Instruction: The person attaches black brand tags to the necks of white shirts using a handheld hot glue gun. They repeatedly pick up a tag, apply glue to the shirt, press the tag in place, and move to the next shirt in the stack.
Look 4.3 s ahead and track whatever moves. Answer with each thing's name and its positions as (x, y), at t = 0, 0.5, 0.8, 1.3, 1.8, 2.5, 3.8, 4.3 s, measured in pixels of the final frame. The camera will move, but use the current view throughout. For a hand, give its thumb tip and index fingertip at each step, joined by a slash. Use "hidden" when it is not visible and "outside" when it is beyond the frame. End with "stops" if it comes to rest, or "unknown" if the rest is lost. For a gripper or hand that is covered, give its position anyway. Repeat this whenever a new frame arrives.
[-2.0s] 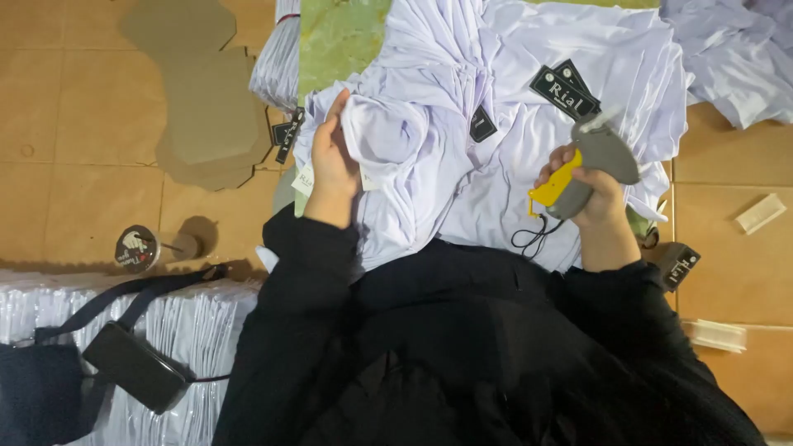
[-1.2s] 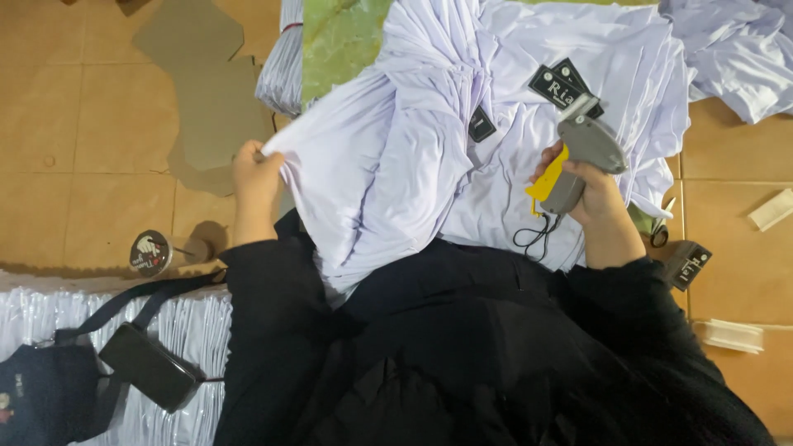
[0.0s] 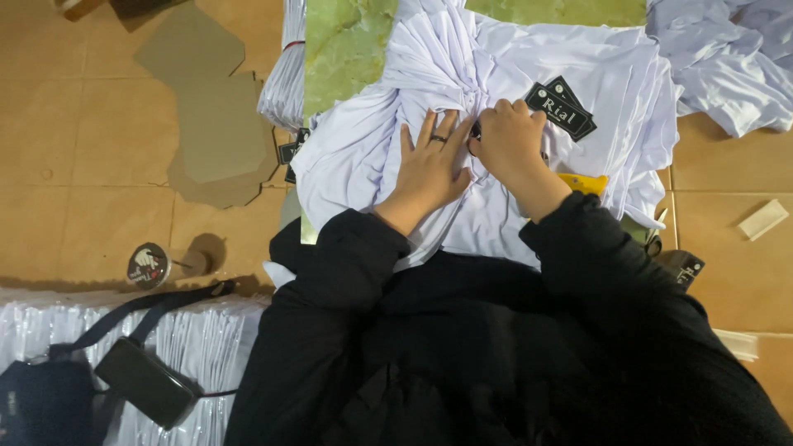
black Rial brand tag: (477, 130) (524, 107) (480, 142) (440, 153) (402, 152) (431, 167) (436, 167) (429, 157)
white shirt: (440, 217) (440, 217) (440, 217) (440, 217) (422, 192) (429, 207) (421, 212) (423, 206)
left hand: (466, 173)/(470, 118) (464, 172)/(453, 113) (464, 175)/(434, 112) (422, 139)/(417, 133) (387, 134)/(384, 107) (434, 139)/(438, 132) (438, 154)/(427, 120) (426, 141)/(426, 116)
right hand: (474, 141)/(490, 125) (545, 108)/(546, 108) (496, 150)/(496, 133) (465, 149)/(465, 148) (470, 119)/(467, 120) (475, 124)/(469, 128) (453, 146)/(470, 134) (453, 142)/(457, 139)

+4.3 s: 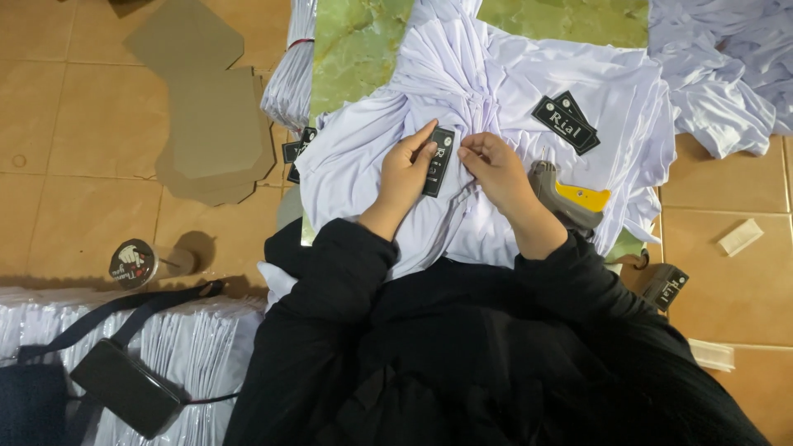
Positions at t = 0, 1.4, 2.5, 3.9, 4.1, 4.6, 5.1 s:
grey and yellow tagging gun: (566, 201) (566, 201) (566, 201) (566, 201) (543, 197) (580, 192) (499, 198)
black Rial brand tag: (437, 162) (440, 163) (452, 175) (461, 182) (461, 182) (457, 187) (457, 188)
white shirt: (440, 211) (451, 209) (428, 212) stops
left hand: (434, 146)/(436, 121) (454, 152)/(456, 143) (472, 120)/(457, 123) (456, 150)/(447, 156) (455, 150)/(446, 156) (447, 155)/(435, 157) (450, 156)/(441, 159)
right hand: (462, 149)/(464, 146) (472, 142)/(469, 150) (464, 157)/(471, 158) (518, 170)/(532, 136) (540, 221)/(559, 172) (614, 220)/(609, 165) (483, 223)/(483, 208)

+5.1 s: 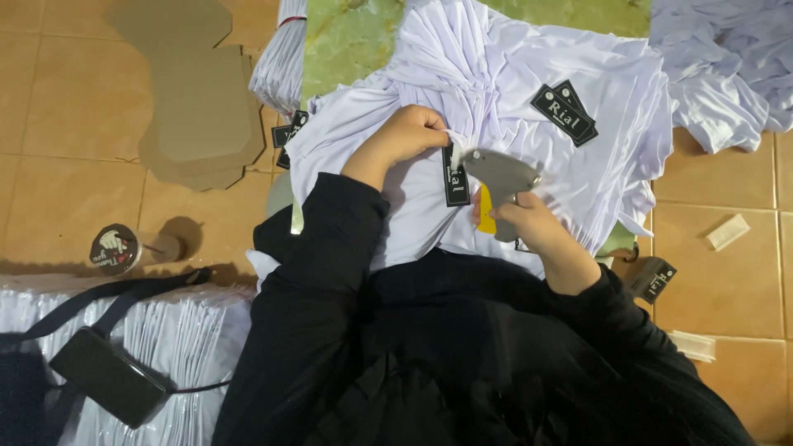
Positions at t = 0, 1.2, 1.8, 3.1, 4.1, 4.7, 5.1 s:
grey and yellow tagging gun: (501, 186) (505, 163) (485, 171) (478, 179) (496, 189) (610, 154) (598, 157)
white shirt: (424, 203) (421, 201) (423, 207) (426, 213) (416, 203) (379, 167) (353, 170)
left hand: (449, 142)/(440, 145) (451, 141)/(436, 146) (446, 149)/(442, 150) (446, 150)/(454, 146) (432, 135)/(430, 125) (248, 116)/(283, 93) (274, 145)/(261, 109)
right hand: (481, 211)/(481, 196) (501, 191)/(479, 193) (480, 207)/(482, 198) (477, 175)/(481, 171) (489, 204)/(492, 180) (581, 170)/(562, 158) (564, 181)/(548, 151)

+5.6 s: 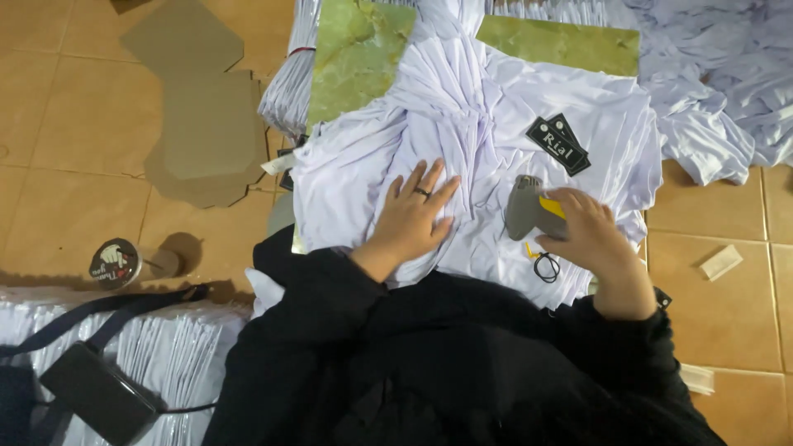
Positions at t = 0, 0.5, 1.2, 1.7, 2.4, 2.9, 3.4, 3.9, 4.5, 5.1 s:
grey and yellow tagging gun: (537, 211) (568, 225) stops
black Rial brand tag: (555, 142) (558, 142) (567, 144) (595, 138) (571, 150) (503, 170) (378, 177) (385, 177) (454, 171) (454, 167)
white shirt: (446, 173) (446, 173) (446, 173) (446, 173) (446, 173) (446, 173) (431, 209) (448, 188) (445, 218) (444, 217)
left hand: (448, 219)/(458, 180) (446, 219)/(452, 174) (447, 218)/(454, 177) (449, 217)/(454, 180) (446, 219)/(454, 181) (448, 214)/(457, 186) (377, 170)/(387, 161) (387, 171)/(392, 163) (456, 168)/(462, 152) (457, 170)/(441, 141)
right hand: (540, 241)/(547, 193) (565, 163)/(582, 149) (597, 149)/(602, 145) (587, 151)/(607, 156) (601, 159)/(603, 159) (513, 187)/(518, 176) (454, 160)/(466, 153) (524, 144)/(525, 143) (501, 156)/(497, 165) (474, 174)/(495, 155)

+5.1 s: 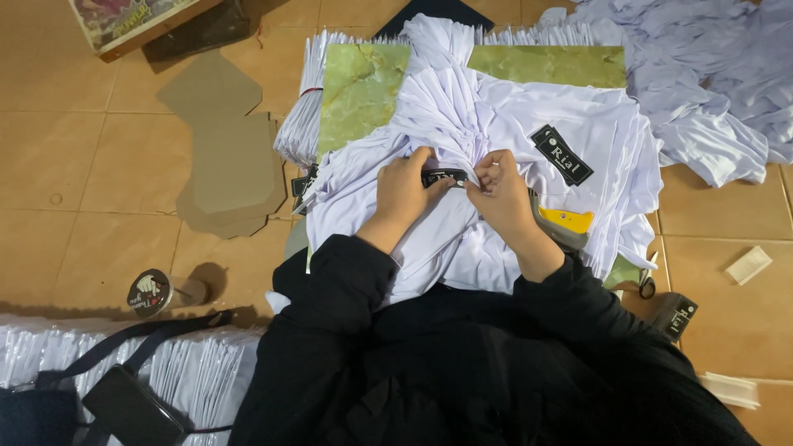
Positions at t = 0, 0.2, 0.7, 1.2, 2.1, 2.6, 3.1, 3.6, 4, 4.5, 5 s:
grey and yellow tagging gun: (559, 223) (559, 223) (559, 223) (559, 223) (523, 226) (489, 220) (492, 214) (493, 214) (489, 215) (489, 215) (481, 210)
black Rial brand tag: (442, 178) (449, 179) (459, 180) (442, 183) (453, 186) (451, 181) (452, 189) (451, 188) (451, 189) (451, 190) hidden
left hand: (453, 183)/(435, 158) (452, 181)/(466, 127) (462, 170)/(465, 166) (458, 183)/(454, 181) (449, 181)/(454, 182) (451, 182)/(452, 185) (448, 181)/(454, 180) (446, 181)/(453, 181) (447, 181)/(454, 180) (447, 182)/(455, 177) (444, 182)/(459, 170)
right hand: (469, 186)/(487, 167) (473, 187)/(487, 168) (471, 191)/(487, 176) (476, 191)/(489, 176) (553, 255)/(550, 204) (493, 232)/(489, 219) (505, 222)/(485, 224) (514, 219)/(487, 224) (505, 220)/(482, 226) (499, 224)/(480, 225) (474, 225)/(485, 211)

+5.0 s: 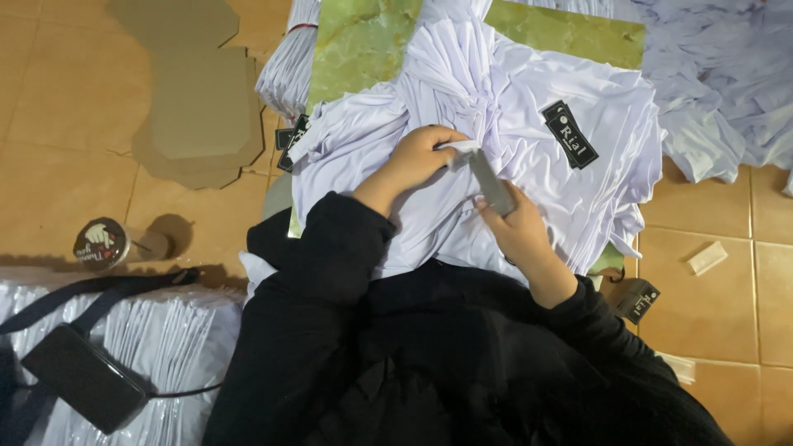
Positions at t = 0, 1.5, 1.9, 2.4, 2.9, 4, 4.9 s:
grey and yellow tagging gun: (492, 185) (493, 230) (581, 201) (539, 193) (571, 204) stops
white shirt: (431, 208) (427, 193) (376, 177) (349, 173) (355, 153) stops
left hand: (454, 151)/(469, 139) (414, 127)/(425, 123) (282, 113)/(294, 87) (275, 146)/(253, 110) (454, 199)/(467, 165) (458, 204)/(470, 176) (457, 199)/(461, 173)
right hand: (477, 200)/(488, 186) (494, 207)/(490, 205) (557, 208)/(533, 190) (530, 220)/(550, 182) (521, 180)/(531, 153) (474, 149)/(471, 138) (479, 130)/(477, 128)

